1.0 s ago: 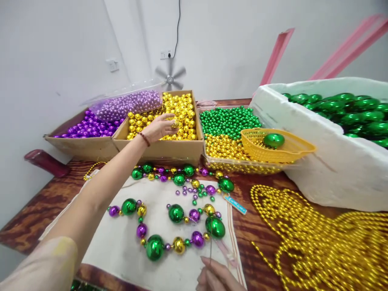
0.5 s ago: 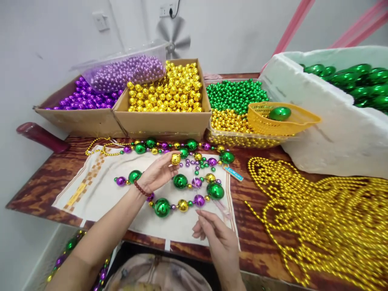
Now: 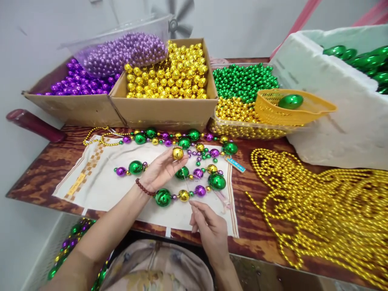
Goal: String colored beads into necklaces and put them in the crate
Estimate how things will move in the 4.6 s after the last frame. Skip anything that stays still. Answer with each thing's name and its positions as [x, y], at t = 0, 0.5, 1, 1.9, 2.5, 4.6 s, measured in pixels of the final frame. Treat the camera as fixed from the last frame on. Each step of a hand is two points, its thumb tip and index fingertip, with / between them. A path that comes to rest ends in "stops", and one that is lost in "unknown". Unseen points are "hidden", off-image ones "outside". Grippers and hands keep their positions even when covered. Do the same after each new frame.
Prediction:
long beading needle: [187, 186] [185, 183] [193, 167] [205, 179] [186, 176] [182, 162]
medium gold bead: [178, 153] [178, 154] [195, 182] [206, 196] [194, 194] [187, 185]
small green bead: hidden hidden hidden hidden [179, 154] [185, 175]
left hand: [173, 150]/[178, 148] [175, 152]/[179, 150] [193, 180]/[197, 174] [204, 159]/[204, 157] [178, 154]/[180, 149] [143, 116]/[148, 109]
right hand: [194, 208]/[187, 203] [193, 206]/[187, 203] [194, 196]/[188, 194] [207, 206]/[202, 207] [198, 205]/[193, 205] [189, 193]/[186, 196]

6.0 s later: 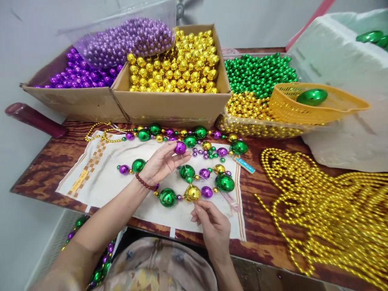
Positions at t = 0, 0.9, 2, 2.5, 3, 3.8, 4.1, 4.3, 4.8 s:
long beading needle: [187, 172] [196, 182] [213, 194] [205, 160] [191, 160] [185, 161] [193, 185] [187, 181] [217, 170]
medium gold bead: [193, 193] [197, 192] [214, 202] [212, 197] [202, 197] [198, 197] [197, 195] [189, 191] [178, 195]
small green bead: [190, 180] [195, 180] hidden [209, 184] [198, 183] [194, 184] [192, 181] [187, 177] hidden
medium purple bead: [180, 148] [195, 169] [208, 186] [206, 172] [193, 172] [189, 172] [188, 171] [184, 166] hidden
small gold bead: hidden hidden hidden [205, 143] [188, 149] [182, 149] [186, 156] [183, 155] hidden
left hand: [177, 144]/[178, 144] [195, 168]/[196, 161] [256, 92]/[259, 91] [206, 140]/[210, 140] [188, 145]/[192, 143] [184, 147]/[187, 144] [187, 154]/[188, 147] [187, 153]/[190, 151] [214, 169]/[209, 177]
right hand: [197, 205]/[193, 205] [197, 199]/[195, 200] [223, 207]/[213, 212] [219, 207]/[212, 214] [207, 206]/[204, 214] [203, 206]/[200, 212] [200, 203]/[197, 208] [192, 199]/[190, 205] [214, 169]/[212, 168]

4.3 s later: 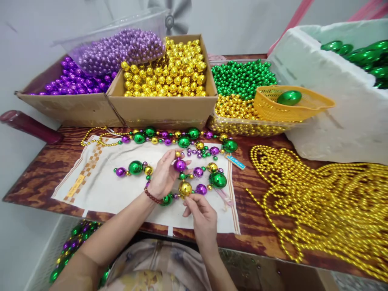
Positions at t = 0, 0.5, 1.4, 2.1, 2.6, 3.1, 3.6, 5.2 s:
long beading needle: [182, 179] [209, 167] [290, 129] [250, 98] [228, 115] [233, 137] [255, 144] hidden
medium gold bead: [185, 189] [175, 193] [208, 156] [178, 165] [164, 170] [171, 168] stops
small green bead: [182, 176] hidden hidden hidden [172, 171] [167, 162] stops
medium purple bead: [179, 166] hidden hidden hidden [155, 167] [153, 171] [161, 159] [161, 159]
small gold bead: [178, 154] hidden hidden [190, 139] [160, 151] [157, 155] [153, 159] hidden
large green bead: [289, 98] [289, 98] [289, 98] [289, 98] [289, 98] [289, 98] [289, 98] [325, 71]
left hand: [181, 152]/[184, 151] [206, 166]/[202, 174] [261, 140]/[253, 150] [190, 138]/[193, 137] [162, 152]/[164, 151] [151, 164]/[154, 165] [151, 156]/[154, 158] [354, 53]/[342, 60]
right hand: [187, 196]/[186, 203] [206, 167]/[205, 166] [266, 133]/[270, 134] [234, 108]/[232, 118] [201, 136]/[199, 135] [215, 146]/[211, 146] [207, 175]/[205, 167] unknown

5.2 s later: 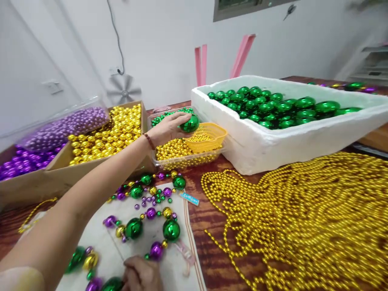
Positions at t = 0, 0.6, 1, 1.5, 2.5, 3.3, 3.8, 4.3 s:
long beading needle: hidden [107, 226] [88, 234] [98, 236] [93, 246] [113, 214] [103, 216] [94, 217]
large green bead: [189, 124] [75, 199] [75, 206] [71, 214] [81, 233] [114, 239] [106, 238] [100, 239]
left hand: [190, 116]/[192, 117] [63, 193]/[77, 190] [61, 201]/[74, 201] [55, 213]/[71, 201] [67, 234]/[84, 216] [25, 158]/[31, 157] unknown

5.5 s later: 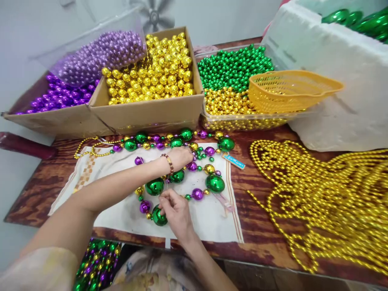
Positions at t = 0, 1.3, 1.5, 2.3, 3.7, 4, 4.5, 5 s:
long beading needle: [150, 171] [138, 172] [138, 172] [143, 161] [163, 115] [153, 102] [131, 112] [163, 134]
large green bead: [155, 186] [151, 187] [151, 188] [151, 180] [130, 164] [131, 168] [133, 173] [138, 174]
small lilac bead: hidden [130, 161] [131, 161] [144, 167] hidden hidden hidden [135, 169]
left hand: [187, 158]/[189, 163] [124, 158]/[128, 156] [124, 158]/[128, 157] [134, 161]/[145, 162] [146, 149]/[148, 154] [136, 153]/[141, 154] [127, 163]/[131, 165] [115, 148]/[120, 146]
right hand: [160, 196]/[159, 202] [153, 198]/[154, 205] [154, 199]/[154, 205] [151, 193]/[153, 196] [142, 128]/[150, 129] [141, 125]/[150, 132] [123, 144]/[130, 144] [151, 160]/[152, 161]

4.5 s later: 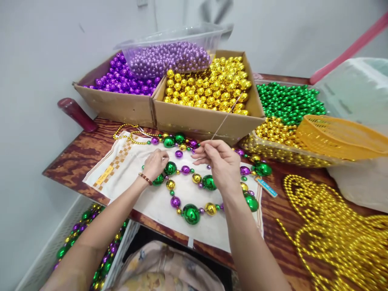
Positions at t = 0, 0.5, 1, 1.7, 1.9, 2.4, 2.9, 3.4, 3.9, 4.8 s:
long beading needle: [225, 118] [229, 143] [205, 162] [190, 165] [188, 166] [185, 170] [187, 171] [188, 174] [185, 172] [197, 166]
medium gold bead: hidden hidden hidden [180, 140] [176, 142] [176, 143] [182, 151] [183, 153] [181, 152] [199, 185]
left hand: [167, 158]/[169, 160] [166, 141]/[167, 140] [194, 95]/[193, 91] [178, 137]/[180, 138] [174, 138]/[177, 140] [173, 140]/[175, 141] [181, 148]/[182, 144] [183, 151]/[184, 147] [181, 149]/[180, 147] [221, 168]/[222, 167]
right hand: [206, 142]/[204, 143] [212, 163]/[207, 164] [200, 182]/[194, 181] [197, 185]/[192, 185] [195, 186]/[190, 187] [193, 188]/[188, 189] [192, 184]/[188, 186] [195, 185]/[189, 187] [193, 183]/[188, 187] [202, 196]/[197, 197]

